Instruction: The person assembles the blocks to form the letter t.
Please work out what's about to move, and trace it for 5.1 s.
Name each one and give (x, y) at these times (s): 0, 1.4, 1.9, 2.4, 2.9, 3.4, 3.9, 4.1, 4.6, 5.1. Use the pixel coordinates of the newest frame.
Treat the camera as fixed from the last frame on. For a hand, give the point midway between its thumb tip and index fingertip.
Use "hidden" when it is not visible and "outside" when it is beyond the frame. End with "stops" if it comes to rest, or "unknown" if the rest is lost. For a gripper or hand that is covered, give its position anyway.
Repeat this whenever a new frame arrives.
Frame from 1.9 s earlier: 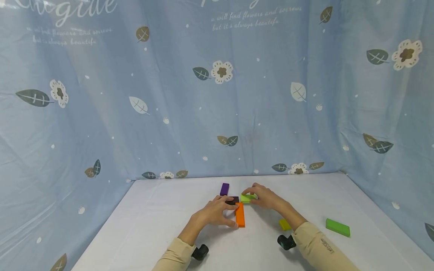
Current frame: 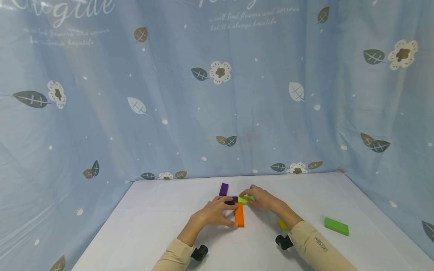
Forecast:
right hand: (243, 203) (237, 195) (230, 191) (227, 190) (224, 189) stops

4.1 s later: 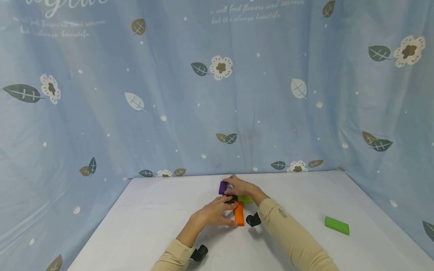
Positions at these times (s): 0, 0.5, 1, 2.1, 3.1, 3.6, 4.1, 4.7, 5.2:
purple rectangular block: (223, 187) (223, 187) (223, 186) (227, 186) (232, 187) (235, 188) stops
right hand: (222, 188) (222, 188) (223, 187) (227, 187) (232, 188) (234, 188) stops

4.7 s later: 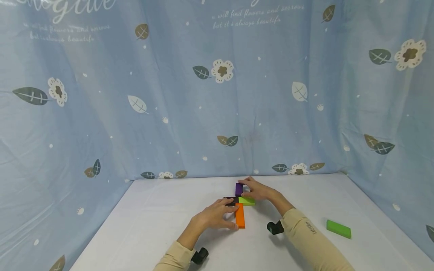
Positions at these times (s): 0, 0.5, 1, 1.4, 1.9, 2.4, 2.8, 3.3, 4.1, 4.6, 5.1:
right hand: (239, 190) (238, 192) (238, 193) (238, 193) (238, 193) (239, 192) (240, 191) (240, 189) (246, 193) (254, 199) (265, 207)

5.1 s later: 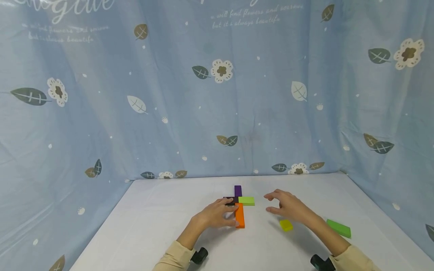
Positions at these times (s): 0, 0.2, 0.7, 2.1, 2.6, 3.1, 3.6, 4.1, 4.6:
small yellow block: (286, 225) (286, 225) (286, 225) (286, 224) (284, 222) (285, 221) (285, 222) (283, 222) (278, 222)
right hand: (265, 207) (270, 211) (277, 219) (287, 229) (285, 226) (285, 227) (286, 227) (283, 227) (278, 227)

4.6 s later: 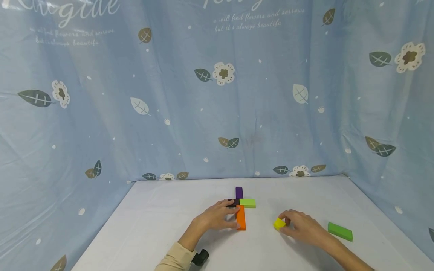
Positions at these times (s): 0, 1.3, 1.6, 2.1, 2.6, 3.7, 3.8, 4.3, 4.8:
small yellow block: (279, 224) (263, 228) (260, 229) (254, 233) (249, 234) stops
right hand: (279, 229) (263, 233) (260, 234) (254, 238) (249, 239) stops

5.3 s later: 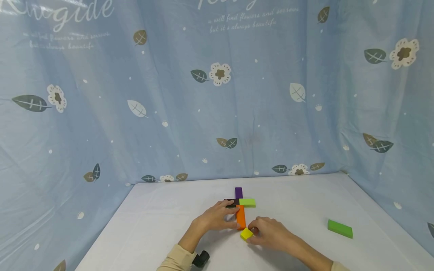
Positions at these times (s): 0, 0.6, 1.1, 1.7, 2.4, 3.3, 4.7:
right hand: (247, 240) (258, 235) (268, 234) (282, 230) (304, 227) (329, 227) (338, 232)

